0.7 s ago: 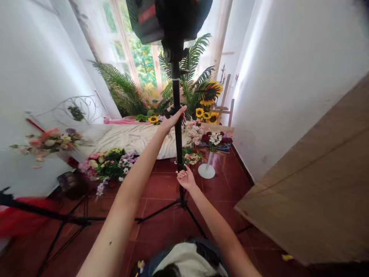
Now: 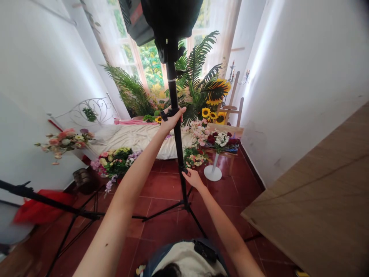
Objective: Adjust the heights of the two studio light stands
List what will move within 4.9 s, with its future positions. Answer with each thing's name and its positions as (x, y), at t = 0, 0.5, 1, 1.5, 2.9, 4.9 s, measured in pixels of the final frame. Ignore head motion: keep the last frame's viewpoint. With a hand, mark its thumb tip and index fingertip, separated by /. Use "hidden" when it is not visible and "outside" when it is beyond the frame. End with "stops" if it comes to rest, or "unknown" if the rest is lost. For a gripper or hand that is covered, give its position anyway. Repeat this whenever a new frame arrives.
light stand with boxy black LED light: (175, 115) (179, 148) (179, 146) (179, 146) (178, 146) hidden
left hand: (186, 109)/(182, 113) (186, 148)/(184, 151) (187, 149)/(185, 153) (186, 150)/(184, 154) (185, 150)/(182, 154) outside
right hand: (184, 173)/(188, 177) (191, 179)/(194, 183) (188, 172)/(190, 178) (186, 169)/(184, 175) (183, 171)/(186, 175) unknown

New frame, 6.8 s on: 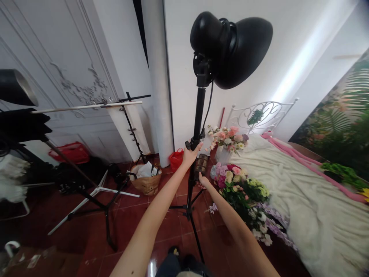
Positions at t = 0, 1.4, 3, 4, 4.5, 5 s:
light stand with black dome reflector lamp: (196, 140) (197, 138) (196, 138) (194, 156) stops
right hand: (199, 172)/(197, 183) (199, 184)/(198, 177) (200, 183)/(198, 178) (198, 186)/(198, 173) (200, 177)/(197, 174) (198, 175)/(199, 178)

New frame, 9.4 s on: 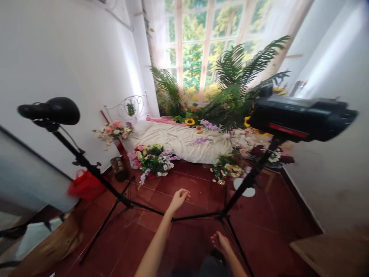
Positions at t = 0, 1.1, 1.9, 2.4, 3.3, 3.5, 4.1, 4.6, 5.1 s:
light stand with boxy black LED light: (265, 158) (282, 159) (282, 156) (289, 157) (272, 154) (278, 144) (287, 124) (274, 125) (271, 125)
left hand: (189, 192)/(190, 194) (297, 150)/(290, 151) (301, 151)/(290, 152) (302, 151)/(293, 153) (278, 173)/(272, 171) (278, 172)/(273, 173) (275, 169)/(270, 168) stops

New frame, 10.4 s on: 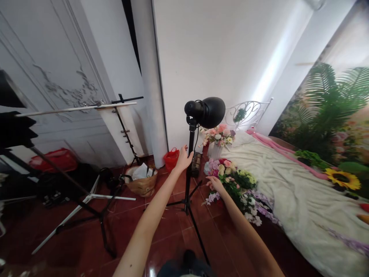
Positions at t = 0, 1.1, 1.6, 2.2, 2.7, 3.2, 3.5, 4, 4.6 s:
light stand with black dome reflector lamp: (190, 154) (193, 149) (193, 150) (193, 150) (193, 150) (193, 150) (193, 149) (193, 150) (195, 140)
left hand: (192, 152)/(189, 146) (191, 142)/(192, 143) (191, 143)/(193, 143) (191, 143)/(192, 143) (191, 143)/(192, 143) (191, 143)/(192, 144) (191, 143)/(192, 144) (183, 151)/(185, 152) (193, 163)/(191, 165)
right hand: (209, 178)/(206, 179) (194, 164)/(193, 167) (193, 166)/(194, 170) (194, 165)/(194, 169) (194, 162)/(193, 166) (193, 161)/(192, 164) (196, 161)/(195, 165) (185, 164)/(189, 158) (184, 143)/(188, 139)

